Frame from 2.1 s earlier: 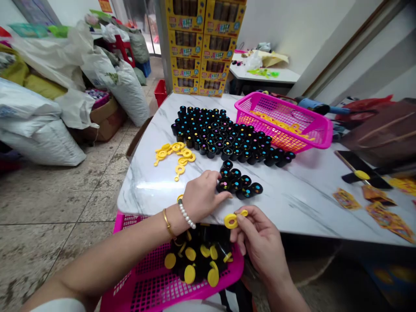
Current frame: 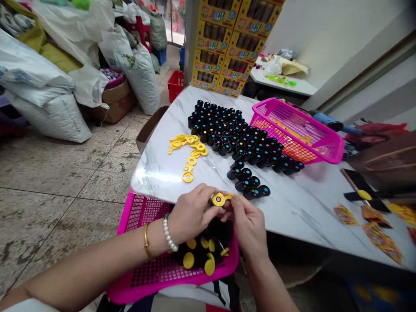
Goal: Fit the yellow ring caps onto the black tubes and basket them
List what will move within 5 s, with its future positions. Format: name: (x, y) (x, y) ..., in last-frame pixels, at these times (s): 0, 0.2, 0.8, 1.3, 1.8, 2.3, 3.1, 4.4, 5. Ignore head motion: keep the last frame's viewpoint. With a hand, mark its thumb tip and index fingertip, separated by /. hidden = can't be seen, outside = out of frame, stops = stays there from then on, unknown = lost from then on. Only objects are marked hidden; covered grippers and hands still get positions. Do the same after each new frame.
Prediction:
black tube with pink dot: (214, 202) (215, 204) (215, 212) (212, 230) hidden hidden hidden hidden hidden
yellow ring cap: (218, 199) (220, 202) (221, 208) (214, 223) hidden hidden hidden hidden hidden
black tube with blue dot: (234, 172) (234, 172) (234, 172) (234, 172) (234, 172) (237, 171) (217, 198) stops
yellow ring cap: (188, 177) (188, 177) (188, 177) (200, 191) (215, 207) (243, 209) (222, 210) (223, 197) (220, 197)
left hand: (222, 211)/(222, 197) (220, 209)/(225, 200) (218, 215)/(219, 208) (197, 198)/(203, 187) (213, 207)/(212, 212) (240, 178)/(236, 168) (222, 204)/(224, 192) (222, 204)/(218, 196) (221, 203)/(223, 200)
right hand: (231, 196)/(223, 198) (235, 202)/(226, 203) (225, 199)/(223, 200) (215, 217)/(203, 214) (219, 227)/(219, 208) (256, 216)/(257, 220) (232, 209)/(231, 206) (228, 195)/(224, 190) (224, 193)/(222, 190)

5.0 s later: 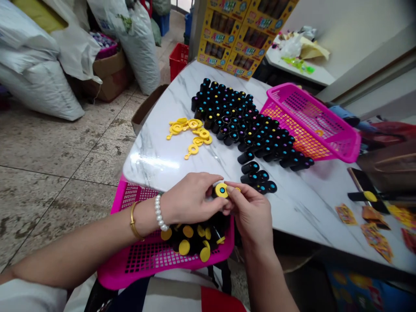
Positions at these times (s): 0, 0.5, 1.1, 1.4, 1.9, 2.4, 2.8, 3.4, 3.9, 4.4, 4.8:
black tube with blue dot: (216, 191) (218, 200) (221, 200) (220, 206) (205, 242) hidden hidden hidden hidden hidden hidden
yellow ring cap: (222, 190) (222, 196) (223, 194) (223, 201) (206, 232) hidden hidden hidden hidden hidden hidden
black tube with blue dot: (250, 179) (250, 179) (250, 179) (250, 179) (250, 179) (250, 179) (250, 179) (254, 176) (228, 185) (214, 187) (214, 190)
yellow ring cap: (193, 149) (193, 149) (193, 149) (193, 149) (193, 149) (218, 191) (223, 194) (263, 222) (255, 214) (219, 188) (219, 188)
left hand: (224, 197)/(226, 194) (232, 186)/(224, 199) (226, 205)/(226, 193) (229, 215)/(225, 206) (197, 162)/(195, 153) (210, 184)/(209, 186) (225, 179)/(226, 178) (256, 186)/(251, 171) (230, 191)/(231, 182) (215, 194)/(222, 185) (220, 194)/(221, 190)
right hand: (228, 186)/(226, 183) (227, 184)/(226, 186) (241, 194)/(234, 189) (223, 194)/(222, 190) (206, 228)/(198, 222) (241, 218)/(234, 204) (224, 216)/(220, 199) (272, 226)/(265, 215) (262, 215)/(258, 207) (229, 183)/(224, 183) (223, 181)/(222, 184)

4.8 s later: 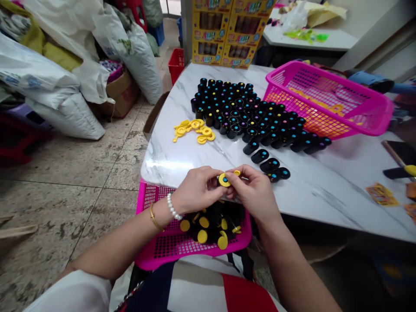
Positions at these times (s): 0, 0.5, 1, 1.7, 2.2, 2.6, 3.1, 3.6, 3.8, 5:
black tube with blue dot: (271, 178) (271, 178) (271, 178) (271, 178) (271, 178) (271, 178) (233, 174) (226, 175) (225, 175) (229, 179)
yellow ring cap: (180, 131) (180, 131) (180, 131) (182, 136) (231, 182) (253, 200) (264, 200) (233, 175) stops
left hand: (226, 185)/(227, 181) (228, 188)/(227, 175) (226, 192)/(229, 187) (180, 140)/(180, 139) (227, 175)/(228, 171) (276, 187)/(266, 170) (239, 183)/(235, 172) (226, 180)/(229, 174) (228, 180)/(236, 175) (234, 185)/(236, 180)
right hand: (226, 172)/(227, 175) (234, 176)/(228, 170) (222, 178)/(224, 174) (221, 216)/(213, 201) (227, 199)/(226, 180) (252, 210)/(242, 201) (262, 204)/(268, 186) (234, 179)/(229, 166) (234, 180)/(227, 167) (243, 186)/(237, 172)

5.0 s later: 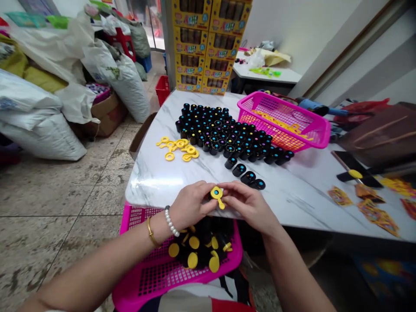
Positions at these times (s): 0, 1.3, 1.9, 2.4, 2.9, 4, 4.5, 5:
black tube with blue dot: (213, 196) (210, 198) (213, 234) hidden hidden hidden hidden hidden
black tube with blue dot: (258, 185) (258, 185) (258, 185) (258, 185) (243, 196) (222, 199) stops
yellow ring cap: (170, 157) (170, 157) (180, 169) (255, 208) (251, 206) (226, 199) stops
left hand: (218, 201)/(220, 196) (223, 210)/(211, 199) (182, 170)/(182, 172) (246, 204)/(243, 205) (241, 202)/(243, 192) (226, 207)/(231, 200) (225, 208)/(231, 207) (231, 199)/(229, 203)
right hand: (226, 201)/(219, 189) (214, 205)/(215, 192) (214, 238)/(209, 225) (256, 204)/(252, 201) (252, 204)/(248, 195) (229, 195)/(232, 194) stops

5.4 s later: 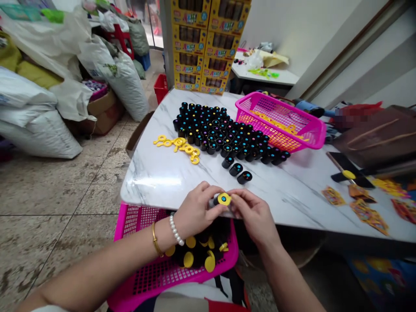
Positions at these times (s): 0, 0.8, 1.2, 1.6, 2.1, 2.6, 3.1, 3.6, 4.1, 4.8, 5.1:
black tube with blue dot: (219, 200) (209, 240) hidden hidden hidden hidden hidden hidden hidden hidden hidden
yellow ring cap: (224, 198) (210, 233) hidden hidden hidden hidden hidden hidden hidden hidden hidden
black tube with blue dot: (244, 178) (244, 178) (244, 178) (244, 178) (244, 178) (244, 178) (244, 178) (227, 195) stops
yellow ring cap: hidden hidden (200, 153) (227, 184) (235, 176) (225, 188) (270, 177) (242, 200) (229, 194) stops
yellow ring cap: hidden hidden hidden hidden (221, 184) (212, 180) (203, 177) stops
left hand: (226, 206)/(225, 194) (198, 166)/(200, 161) (202, 166)/(201, 168) (226, 178)/(225, 184) (221, 176)/(221, 178) (223, 178)/(221, 178) (241, 186)/(238, 179) (230, 202)/(228, 194) (232, 202)/(229, 200) (234, 191)/(232, 199) (233, 202)/(232, 192)
right hand: (231, 195)/(229, 193) (210, 229)/(209, 231) (234, 196)/(232, 194) (231, 186)/(229, 187) (234, 188)/(232, 178) (220, 207)/(223, 190) (268, 176)/(266, 175) (242, 196)/(241, 196) (231, 187)/(237, 192) (231, 185)/(236, 191) (241, 184)/(236, 192)

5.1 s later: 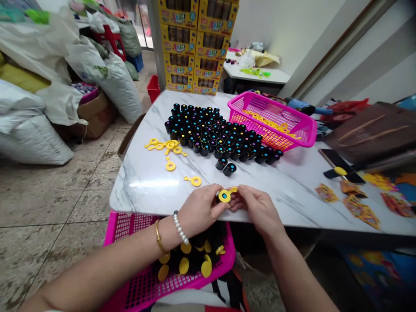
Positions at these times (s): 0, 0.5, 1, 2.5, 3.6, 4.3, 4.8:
black tube with blue dot: (229, 169) (229, 169) (229, 169) (209, 184) (207, 189) stops
yellow ring cap: (196, 181) (196, 181) (201, 183) (233, 195) (213, 187) stops
left hand: (227, 205)/(227, 195) (225, 206)/(225, 202) (201, 186)/(198, 185) (211, 190)/(211, 181) (213, 195)/(213, 190) (214, 183)/(214, 190) (215, 196)/(214, 183)
right hand: (235, 187)/(230, 195) (221, 193)/(227, 193) (221, 202)/(221, 205) (234, 207)/(231, 181) (215, 183)/(214, 184) (213, 183)/(216, 186) (217, 188)/(221, 185)

